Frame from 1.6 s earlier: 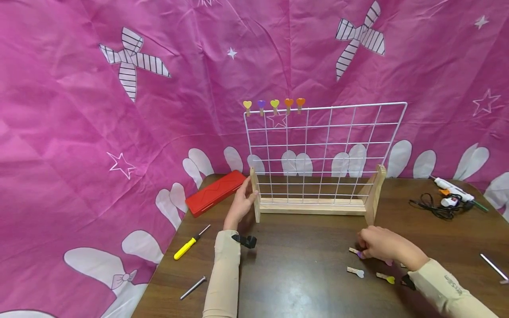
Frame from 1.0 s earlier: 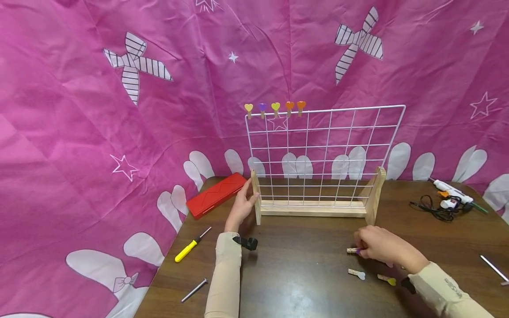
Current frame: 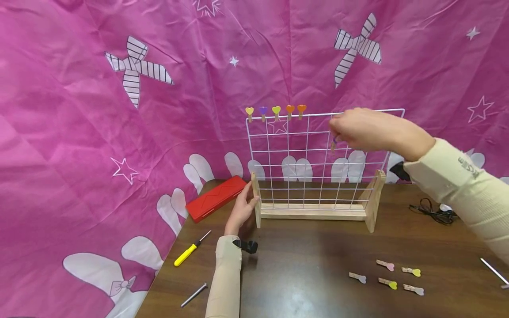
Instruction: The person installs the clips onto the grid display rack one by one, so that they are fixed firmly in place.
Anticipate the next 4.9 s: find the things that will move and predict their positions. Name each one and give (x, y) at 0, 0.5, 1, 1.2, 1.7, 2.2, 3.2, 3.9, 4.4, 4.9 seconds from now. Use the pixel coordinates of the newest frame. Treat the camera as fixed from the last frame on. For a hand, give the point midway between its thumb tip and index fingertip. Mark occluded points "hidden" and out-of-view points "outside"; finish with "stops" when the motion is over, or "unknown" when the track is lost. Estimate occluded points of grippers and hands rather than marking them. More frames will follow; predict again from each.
purple heart clothespin: (334, 144) (318, 109) (313, 110) stops
pink heart clothespin: (386, 264) (386, 264) (386, 264) (386, 264) (386, 264) (386, 264) (386, 264) (386, 264) (386, 263) (374, 248)
right hand: (339, 139) (323, 103) (318, 102) (318, 104) (333, 110) (353, 151) (383, 242) (389, 265) (390, 268) (376, 250)

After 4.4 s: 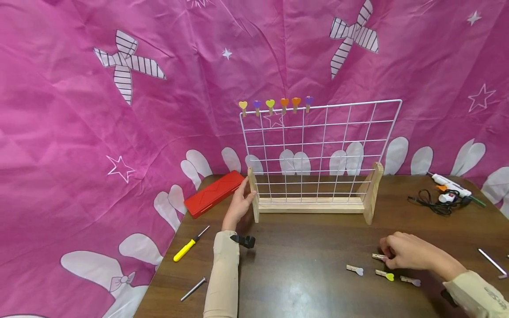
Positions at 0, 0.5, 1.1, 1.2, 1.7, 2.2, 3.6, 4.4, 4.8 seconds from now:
pink heart clothespin: (381, 257) (369, 242) (359, 198) (356, 193) (347, 133) (328, 99) (323, 102) stops
right hand: (386, 260) (372, 243) (362, 199) (359, 192) (355, 132) (331, 94) (357, 118) (389, 190) (402, 225)

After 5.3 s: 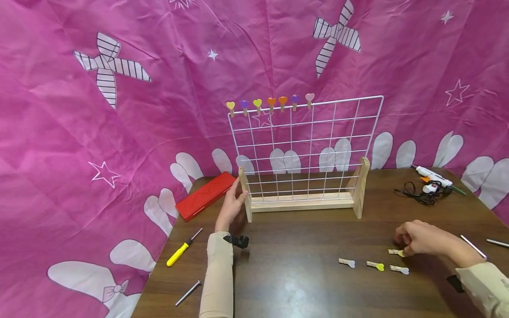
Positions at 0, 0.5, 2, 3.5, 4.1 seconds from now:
pale yellow heart clothespin: (397, 253) (396, 253) (389, 229) (327, 100) (324, 100)
right hand: (400, 252) (399, 255) (387, 228) (327, 95) (323, 96)

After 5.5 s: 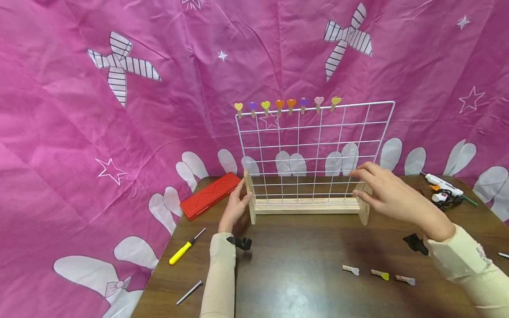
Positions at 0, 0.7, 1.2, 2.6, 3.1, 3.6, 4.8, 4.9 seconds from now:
pale blue heart clothespin: (351, 269) (351, 269) (351, 270) (356, 181) (356, 114) (352, 97) (349, 101) (349, 101)
right hand: (349, 186) (349, 261) (355, 274) (356, 178) (361, 109) (355, 92) (365, 114) (370, 125)

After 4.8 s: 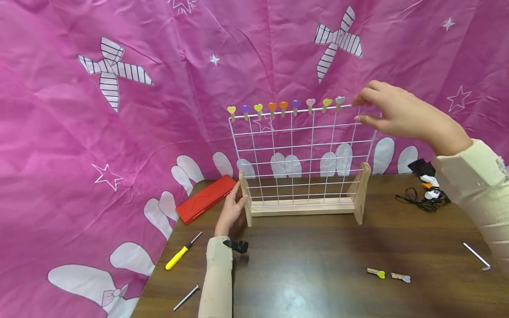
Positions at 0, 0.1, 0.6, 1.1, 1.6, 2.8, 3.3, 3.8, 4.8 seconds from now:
bright yellow heart clothespin: (376, 273) (376, 273) (376, 273) (376, 273) (376, 273) (371, 254) (370, 185) (362, 110) (352, 102)
right hand: (355, 115) (360, 126) (370, 193) (368, 243) (378, 280) (374, 254) (376, 183) (367, 106) (352, 97)

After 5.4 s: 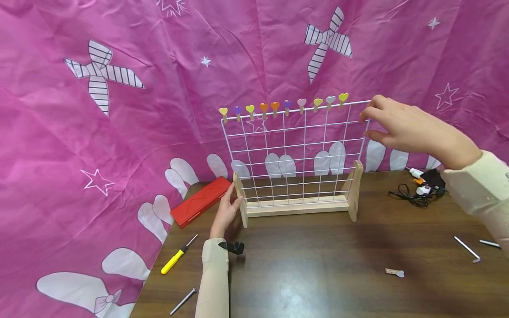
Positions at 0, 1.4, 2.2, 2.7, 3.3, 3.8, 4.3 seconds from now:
pale lavender heart clothespin: (395, 272) (395, 272) (393, 273) (385, 258) (378, 189) (372, 108) (360, 96)
right hand: (364, 129) (398, 274) (399, 277) (390, 261) (388, 186) (378, 104) (363, 92)

